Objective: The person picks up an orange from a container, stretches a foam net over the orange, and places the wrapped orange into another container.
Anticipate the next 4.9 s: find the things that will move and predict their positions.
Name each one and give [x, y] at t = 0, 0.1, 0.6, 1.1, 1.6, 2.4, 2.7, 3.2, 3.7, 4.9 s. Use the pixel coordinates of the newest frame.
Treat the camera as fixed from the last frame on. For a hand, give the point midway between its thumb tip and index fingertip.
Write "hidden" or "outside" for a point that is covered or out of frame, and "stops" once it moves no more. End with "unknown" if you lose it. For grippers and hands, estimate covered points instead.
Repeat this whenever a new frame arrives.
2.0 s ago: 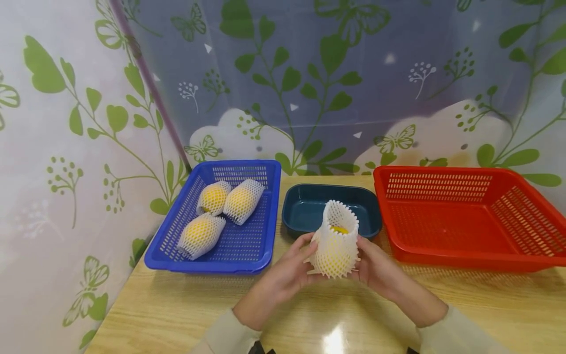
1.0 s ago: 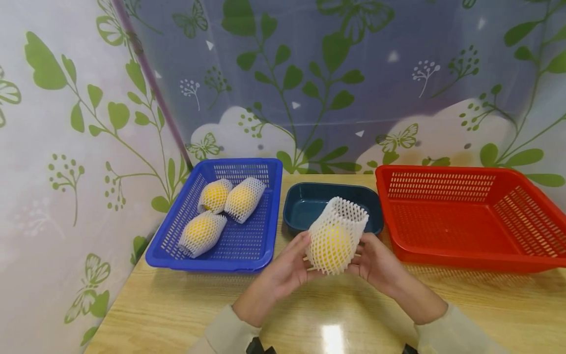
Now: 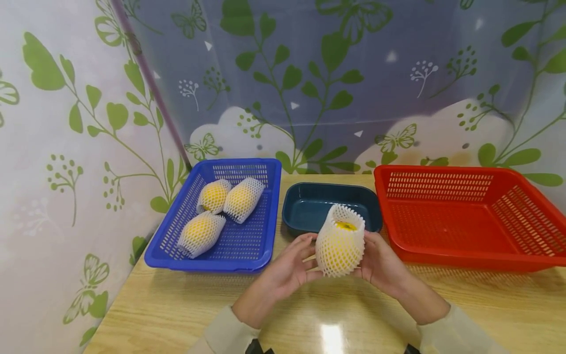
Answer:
yellow-orange fruit in white foam net: [340, 245] [340, 245] [331, 246] [336, 246] [343, 245] [334, 243] [335, 244] [341, 243] [339, 243] [331, 254]

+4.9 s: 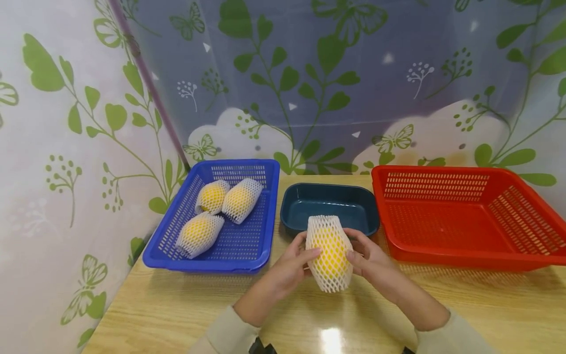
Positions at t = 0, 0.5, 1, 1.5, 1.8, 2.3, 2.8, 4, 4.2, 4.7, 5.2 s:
yellow-orange fruit in white foam net: [329, 254] [331, 257] [332, 257] [332, 258] [333, 259] [337, 260] [336, 260] [330, 257] [330, 257] [318, 245] [261, 218]
left hand: [319, 239] [319, 240] [317, 242] [319, 241] [322, 240] [326, 243] [325, 243] [321, 241] [320, 241] [307, 227] [256, 202]
right hand: [338, 234] [336, 240] [339, 241] [338, 244] [340, 246] [343, 248] [343, 247] [337, 242] [339, 241] [341, 228] [313, 222]

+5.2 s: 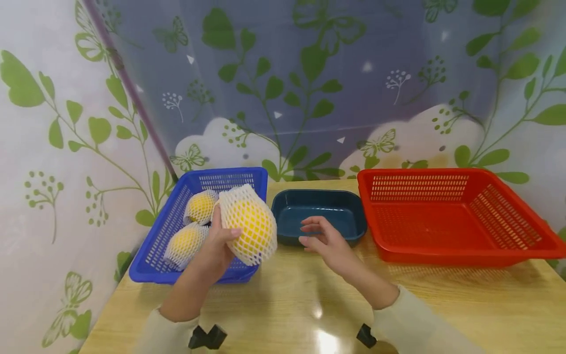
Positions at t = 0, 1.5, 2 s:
yellow-orange fruit in white foam net: [249, 226] [220, 240] [229, 244]
left hand: [243, 210] [227, 225] [234, 237]
right hand: [301, 228] [247, 244] unknown

